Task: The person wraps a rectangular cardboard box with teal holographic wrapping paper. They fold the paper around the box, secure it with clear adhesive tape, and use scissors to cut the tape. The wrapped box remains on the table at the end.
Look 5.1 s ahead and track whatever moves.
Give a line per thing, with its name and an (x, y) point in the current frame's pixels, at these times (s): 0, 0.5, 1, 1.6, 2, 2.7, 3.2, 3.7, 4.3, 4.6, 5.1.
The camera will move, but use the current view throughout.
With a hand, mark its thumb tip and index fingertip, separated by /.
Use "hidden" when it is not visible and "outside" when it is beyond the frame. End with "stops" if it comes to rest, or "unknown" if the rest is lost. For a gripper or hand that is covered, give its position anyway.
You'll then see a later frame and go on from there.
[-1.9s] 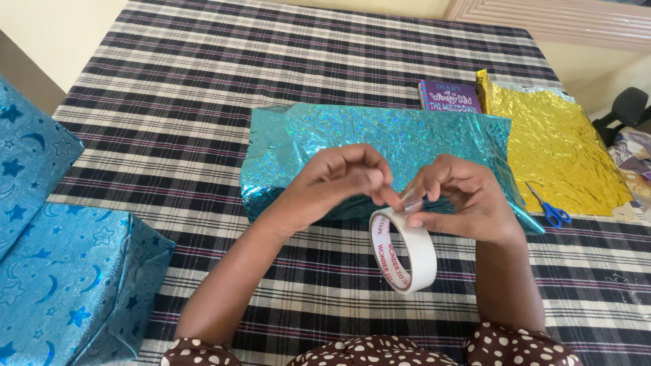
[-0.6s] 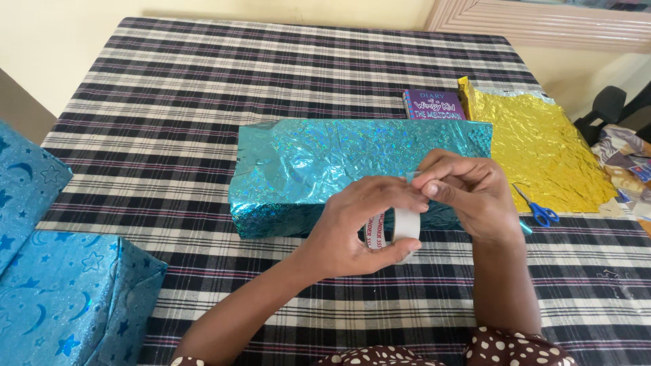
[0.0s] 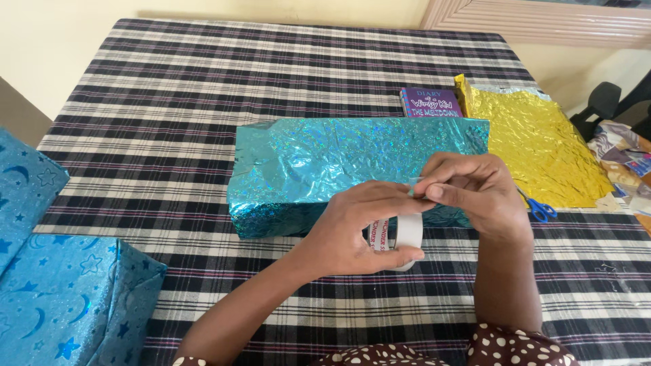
roll of clear adhesive tape: (396, 238) (405, 264) (403, 247) (398, 265) (374, 234) (381, 240) (386, 247) (384, 251) (377, 248) stops
blue-handled scissors: (534, 205) (534, 205) (533, 208) (533, 188) (481, 229) (451, 227) (445, 232) (439, 237) (435, 236) (434, 230) (433, 224)
left hand: (419, 260)/(428, 212) (422, 294)/(441, 245) (414, 269)/(426, 219) (406, 297)/(426, 238) (387, 264)/(396, 201) (402, 277)/(414, 211) (405, 282)/(420, 212) (407, 284)/(423, 225) (395, 275)/(416, 218) (394, 269)/(411, 215) (393, 266)/(411, 205)
right hand: (433, 191)/(424, 186) (571, 143)/(557, 154) (536, 218)/(543, 207) (540, 204)/(552, 188) (499, 246)/(493, 220) (473, 249)/(451, 205) (464, 266)/(446, 209) (448, 276)/(443, 223) (447, 265)/(447, 228) (446, 253)/(446, 227) (446, 244)/(450, 224)

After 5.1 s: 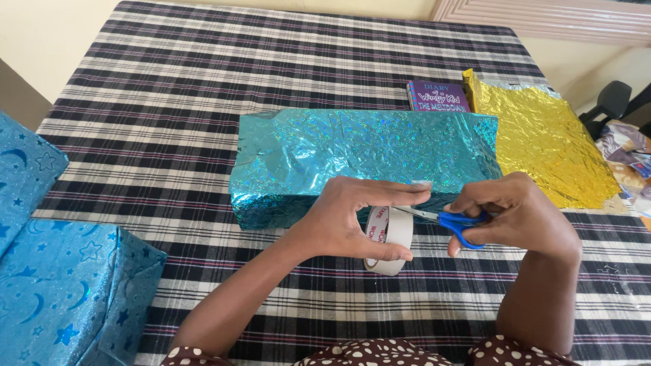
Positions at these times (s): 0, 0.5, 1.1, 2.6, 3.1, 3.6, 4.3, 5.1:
roll of clear adhesive tape: (388, 240) (385, 232) (389, 237) (438, 266) (557, 234) (543, 230) stops
blue-handled scissors: (446, 220) (442, 223) (466, 253) (515, 259) stops
short strip of clear tape: hidden (408, 161) (423, 175) (453, 224) (412, 165) (419, 183) (421, 163) (391, 192)
left hand: (405, 261)/(426, 200) (407, 256)/(420, 161) (404, 270)/(435, 181) (440, 258)/(454, 229) (392, 208)/(411, 167) (383, 194)/(415, 182) (388, 199)/(398, 188) (388, 200)/(397, 145)
right hand: (458, 239)/(463, 219) (450, 259)/(449, 216) (486, 286)/(468, 245) (416, 281)/(418, 279) (530, 235)/(538, 232) (468, 227)/(466, 190) (434, 161)/(447, 143) (398, 194)/(400, 170)

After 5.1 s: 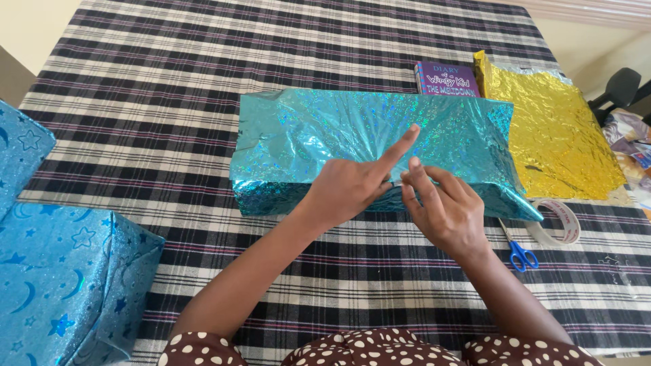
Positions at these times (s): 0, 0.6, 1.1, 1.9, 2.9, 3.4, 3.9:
left hand: (396, 187)/(410, 130) (399, 179)/(422, 139) (398, 185)/(413, 124) (383, 184)/(417, 130) (392, 184)/(426, 143) (408, 186)/(434, 150) (389, 189)/(382, 174)
right hand: (407, 182)/(413, 157) (409, 185)/(412, 162) (413, 180)/(414, 158) (404, 192)/(404, 172) (391, 207)/(396, 215) (410, 189)/(423, 199) (402, 193)/(404, 173)

